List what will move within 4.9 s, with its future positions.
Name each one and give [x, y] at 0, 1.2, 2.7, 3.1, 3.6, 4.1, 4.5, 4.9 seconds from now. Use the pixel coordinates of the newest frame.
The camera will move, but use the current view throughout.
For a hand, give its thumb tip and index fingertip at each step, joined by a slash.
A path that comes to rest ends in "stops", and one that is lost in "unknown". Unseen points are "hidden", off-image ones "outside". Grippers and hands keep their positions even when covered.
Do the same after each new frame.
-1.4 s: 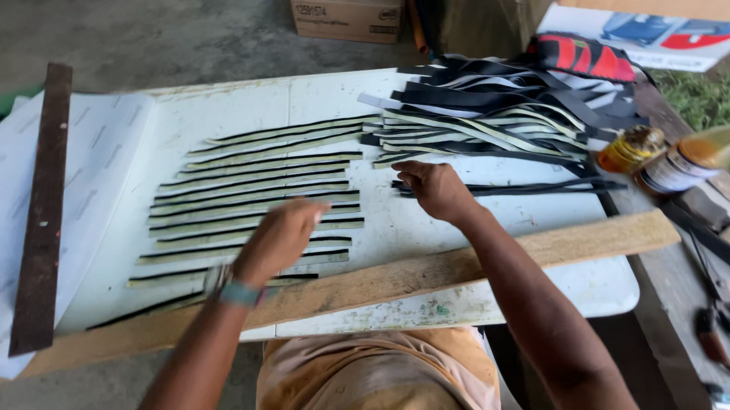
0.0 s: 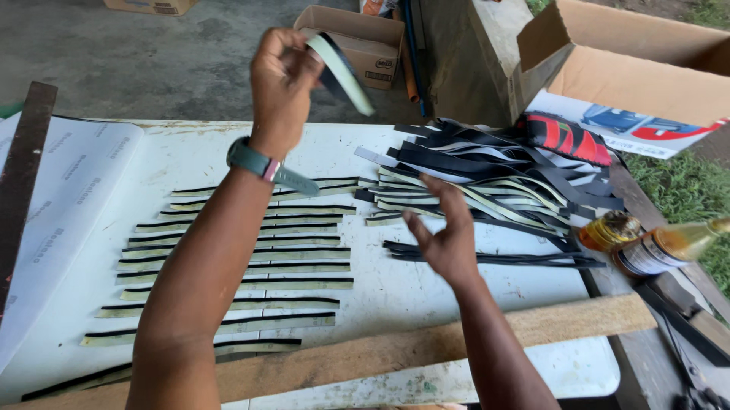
black and pale green strip: [336, 66] [414, 339] [430, 341] [434, 346] [412, 353] [388, 354] [403, 354] [467, 347]
left hand: [323, 53]/[313, 46] [296, 373]/[302, 350] [521, 329]/[531, 325] [519, 334]/[523, 333] [492, 337]/[502, 330] [475, 343]/[475, 340] [462, 348]/[463, 346] [438, 356]/[445, 348]
right hand: [409, 214]/[425, 179] [514, 317]/[507, 309] [567, 337]/[559, 306] [562, 352]/[555, 311] [562, 363]/[536, 324] [538, 370]/[516, 327] [519, 374]/[501, 327] [506, 380]/[485, 335]

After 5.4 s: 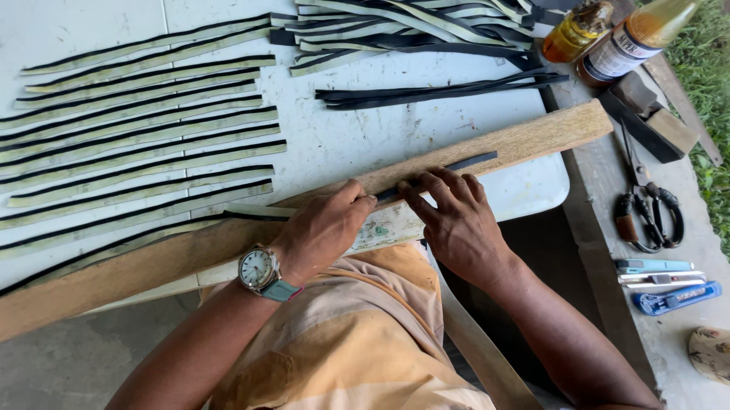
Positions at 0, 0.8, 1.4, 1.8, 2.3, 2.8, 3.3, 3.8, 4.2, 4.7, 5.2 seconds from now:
black and pale green strip: [379, 197] [346, 204] [329, 213] [334, 209] [330, 209] [340, 210] [467, 159] [440, 172] [457, 156] [471, 155] [479, 154]
left hand: [357, 213]/[370, 203] [319, 227]/[330, 213] [280, 239]/[297, 223] [286, 239]/[300, 225] [283, 241]/[294, 220] [282, 243]/[298, 219] [437, 168]/[438, 166] [405, 189]/[417, 178] [398, 184]/[405, 181] [378, 191]/[384, 189] [368, 196]/[374, 190]
right hand: [432, 224]/[404, 185] [383, 231]/[356, 196] [369, 236]/[338, 205] [348, 244]/[308, 207] [475, 205]/[445, 158] [479, 174]/[478, 165] [635, 107]/[620, 81] [476, 205]/[450, 166] [457, 203]/[434, 168] [442, 210]/[416, 172] [425, 215]/[398, 175]

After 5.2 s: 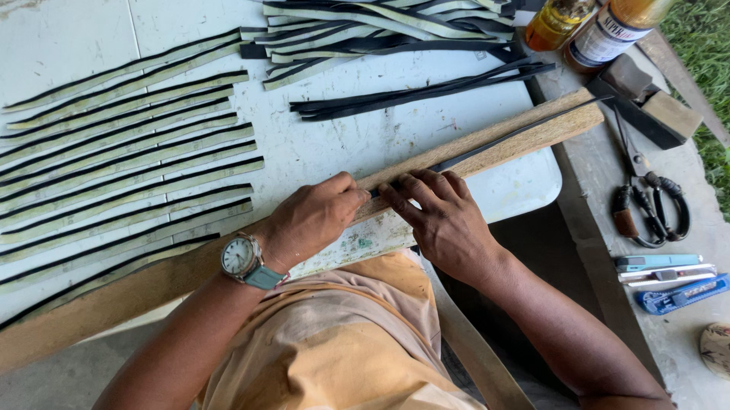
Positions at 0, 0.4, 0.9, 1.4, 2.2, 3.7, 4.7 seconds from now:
black and pale green strip: [468, 155] [472, 147] [471, 153] [484, 144] [490, 140] [393, 173] [423, 100]
left hand: [357, 205]/[363, 197] [330, 208]/[338, 202] [360, 243]/[356, 188] [358, 243]/[355, 188] [353, 228]/[362, 191] [289, 219]/[282, 221] [315, 111]/[306, 106]
right hand: [416, 220]/[386, 182] [401, 217]/[370, 184] [397, 230]/[371, 185] [441, 210]/[428, 160] [390, 224]/[388, 177] [530, 116]/[522, 99] [561, 72]/[559, 58]

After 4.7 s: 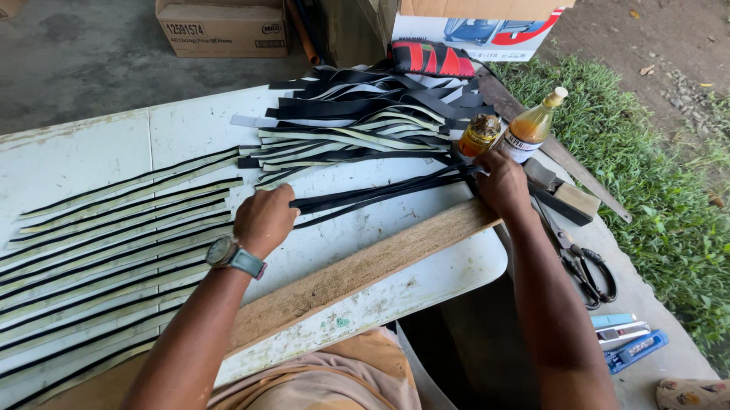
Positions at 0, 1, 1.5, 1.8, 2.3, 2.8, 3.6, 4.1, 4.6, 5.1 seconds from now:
black and pale green strip: [135, 180] [135, 180] [135, 180] [135, 180] [135, 180] [135, 180] [135, 180] [153, 165] [149, 33] [202, 71]
black and pale green strip: [138, 192] [138, 192] [138, 192] [138, 192] [138, 192] [138, 192] [138, 192] [163, 183] [157, 180] [153, 184]
left hand: [296, 211]/[288, 208] [288, 326]/[284, 340] [319, 321]/[316, 326] [318, 310]/[313, 320] [306, 315]/[303, 329] [328, 318]/[330, 315] [205, 176]/[211, 162] [209, 173]/[210, 167] [201, 163]/[204, 168] [193, 156]/[196, 159]
right hand: [480, 173]/[477, 164] [244, 174]/[236, 165] [239, 171]/[237, 159] [230, 161]/[226, 146] [245, 164]/[223, 148] [248, 165]/[217, 156] [248, 158]/[221, 151] [223, 139]/[221, 128] [212, 7]/[211, 9] outside

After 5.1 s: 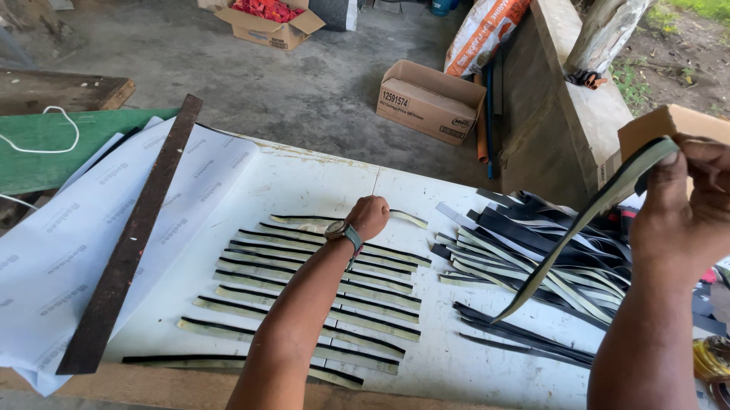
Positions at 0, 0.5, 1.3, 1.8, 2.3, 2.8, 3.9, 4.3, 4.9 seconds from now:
black and pale green strip: [579, 222] [585, 236] [658, 384] outside hidden hidden outside outside outside
black and pale green strip: [349, 220] [347, 230] [357, 233] stops
left hand: [385, 210]/[386, 212] [390, 217]/[384, 198] [509, 295]/[518, 257] outside outside outside outside outside outside
right hand: [659, 162]/[670, 162] [673, 197]/[695, 195] outside outside outside outside outside outside outside

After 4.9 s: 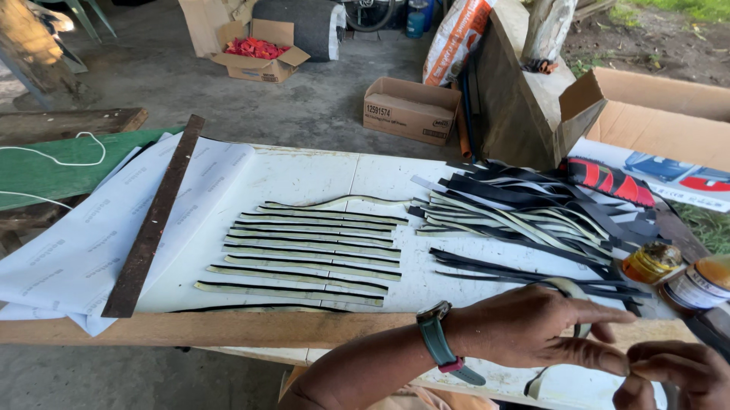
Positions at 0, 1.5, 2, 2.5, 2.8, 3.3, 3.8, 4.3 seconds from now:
black and pale green strip: [574, 292] [422, 289] [439, 305] stops
left hand: [612, 368]/[627, 319] [349, 269]/[358, 248] [339, 318]/[336, 302] [288, 301]/[296, 297] [442, 376]/[430, 409] [465, 405]/[473, 401] [473, 377]/[478, 393] [465, 340]/[472, 383]
right hand: [623, 368]/[635, 369] [534, 337]/[520, 325] [522, 319]/[522, 309] [572, 301]/[578, 290] [480, 371]/[456, 340] [466, 362]/[462, 402] [465, 400]/outside [455, 406]/outside

